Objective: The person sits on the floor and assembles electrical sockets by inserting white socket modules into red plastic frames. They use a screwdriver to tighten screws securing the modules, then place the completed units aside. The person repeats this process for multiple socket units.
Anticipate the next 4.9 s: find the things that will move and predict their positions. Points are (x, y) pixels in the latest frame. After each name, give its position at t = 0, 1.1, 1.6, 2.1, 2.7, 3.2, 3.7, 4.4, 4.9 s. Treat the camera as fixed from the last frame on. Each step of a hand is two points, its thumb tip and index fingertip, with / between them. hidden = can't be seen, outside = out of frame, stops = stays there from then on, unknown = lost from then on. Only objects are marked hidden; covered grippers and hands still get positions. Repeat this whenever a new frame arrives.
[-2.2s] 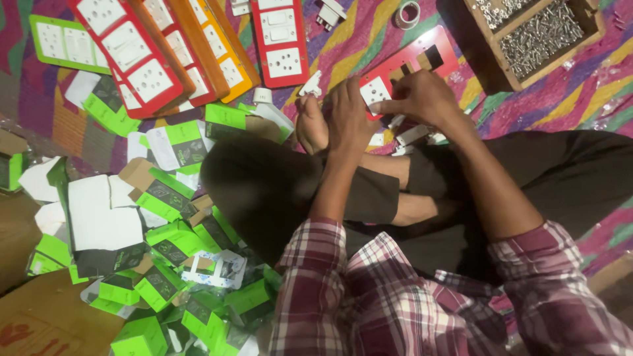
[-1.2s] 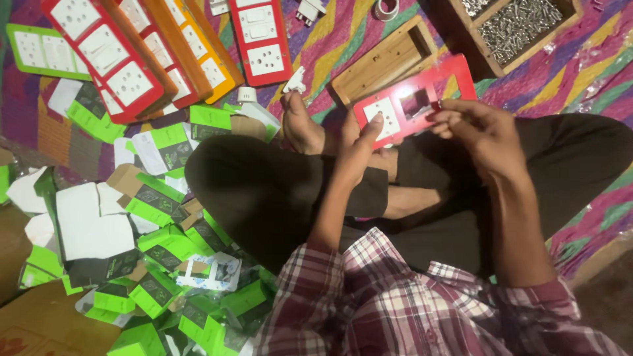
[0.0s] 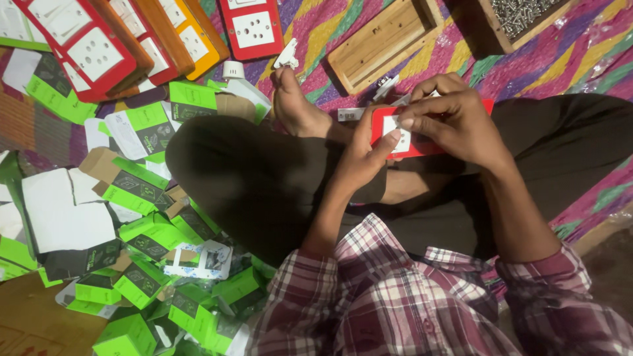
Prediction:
red plastic faceplate frame: (431, 129) (395, 188) (394, 193) (396, 192) (403, 187) (400, 189) (401, 192) stops
white socket module: (397, 134) (387, 145) (395, 152) (396, 149) (392, 143) (391, 145) (393, 150) stops
left hand: (397, 132)/(394, 110) (369, 147)/(384, 116) (362, 157)/(393, 124) (361, 155)/(393, 125) (380, 139)/(384, 116) (376, 153)/(386, 118) (380, 147)/(389, 122) stops
right hand: (404, 123)/(400, 113) outside outside unknown

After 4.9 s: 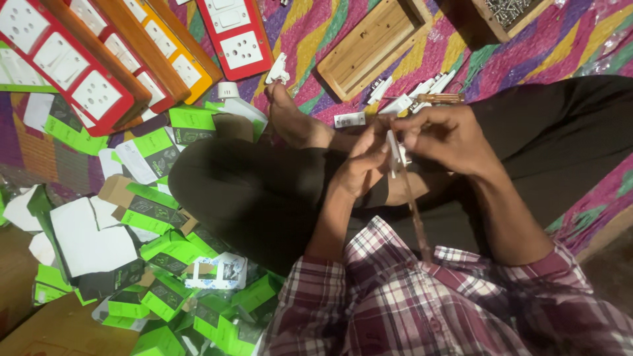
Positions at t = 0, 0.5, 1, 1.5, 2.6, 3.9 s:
red plastic faceplate frame: (409, 196) (414, 195) (408, 194) (415, 184) (345, 73) (361, 71)
white socket module: (398, 150) (399, 150) (391, 149) (392, 147) (367, 112) (373, 114)
left hand: (384, 152)/(397, 119) (387, 160)/(392, 117) (384, 159)/(388, 117) (385, 149)/(384, 119) (365, 108)/(355, 89) (381, 111)/(362, 95)
right hand: (407, 132)/(400, 126) (405, 133)/(401, 129) (399, 141)/(391, 127) (400, 132)/(400, 137) outside (448, 54)/(449, 56)

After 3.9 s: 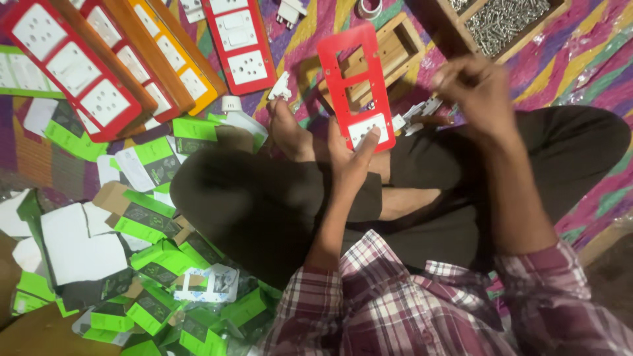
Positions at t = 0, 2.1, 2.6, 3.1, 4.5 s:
left hand: (375, 129)/(358, 114) (370, 144)/(359, 102) (371, 139)/(359, 99) (373, 138)/(360, 98) (361, 141)/(351, 103)

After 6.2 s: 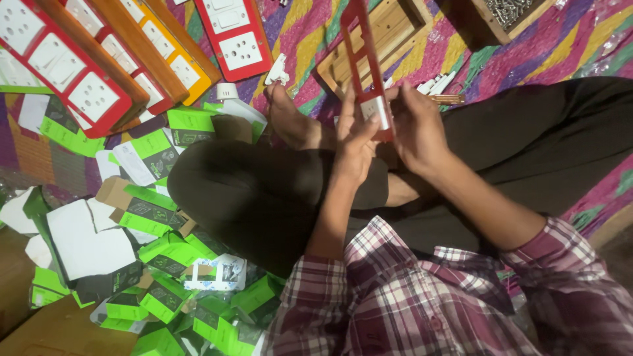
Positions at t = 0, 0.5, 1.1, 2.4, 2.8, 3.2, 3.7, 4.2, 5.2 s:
red plastic faceplate frame: (367, 69) (344, 72) (360, 70) (367, 74) (371, 78) (373, 80) (370, 83) (367, 80) (362, 82)
white socket module: (375, 113) (357, 110) (370, 113) (373, 117) (377, 118) (378, 121) (378, 125) (377, 121) (373, 125)
left hand: (371, 120)/(358, 80) (354, 115)/(343, 80) (367, 117)/(362, 80) (367, 122)/(359, 79) (376, 126)/(364, 83) (375, 127)/(365, 85) (373, 125)/(365, 87) (373, 127)/(362, 91) (365, 127)/(368, 91)
right hand: (402, 91)/(388, 97) (410, 84)/(397, 76) (401, 100)/(397, 94) (385, 121)/(383, 108) (389, 108)/(384, 102) (392, 111)/(386, 105) (393, 115)/(387, 110) (391, 113)/(386, 106) (383, 119)/(380, 112)

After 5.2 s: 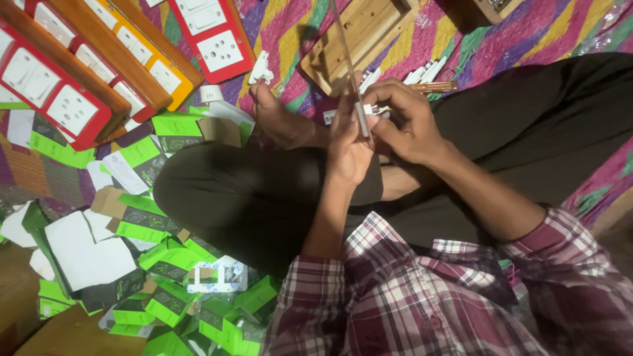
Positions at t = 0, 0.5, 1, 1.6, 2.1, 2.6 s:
red plastic faceplate frame: (352, 74) (342, 74) (348, 70) (351, 72) (388, 68) (391, 73)
left hand: (358, 121)/(360, 82) (354, 119)/(353, 81) (355, 117)/(352, 83) (355, 113)/(355, 81) (388, 113)/(339, 67) (384, 114)/(355, 68)
right hand: (376, 111)/(372, 105) (371, 112)/(367, 104) (373, 104)/(369, 103) (370, 107)/(369, 104) (443, 75)/(437, 52) (390, 100)/(398, 95)

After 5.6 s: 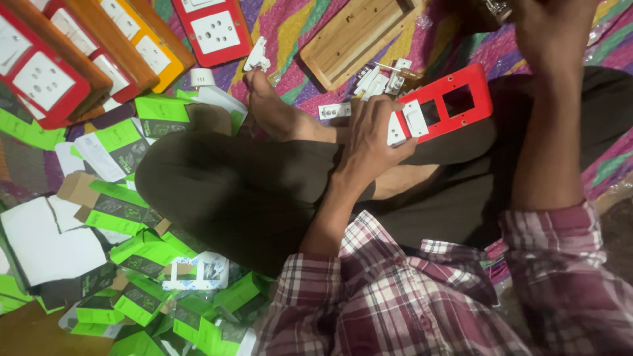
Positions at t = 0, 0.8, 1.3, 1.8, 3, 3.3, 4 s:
white socket module: (393, 129) (399, 127) (400, 126) (401, 127) (399, 126) (399, 128) (388, 115)
white switch module: (415, 119) (420, 117) (421, 118) (422, 119) (419, 118) (418, 118) (412, 103)
left hand: (412, 138)/(400, 105) (415, 135)/(404, 104) (417, 136)/(406, 102) (417, 135)/(406, 103) (419, 134)/(405, 101) (421, 135)/(407, 104) (409, 123)/(406, 102)
right hand: outside/(515, 1) (432, 109)/(432, 98) (438, 116)/(417, 99) (440, 119)/(419, 104) (418, 109)/(419, 99) (416, 111)/(415, 82) (413, 102)/(421, 86)

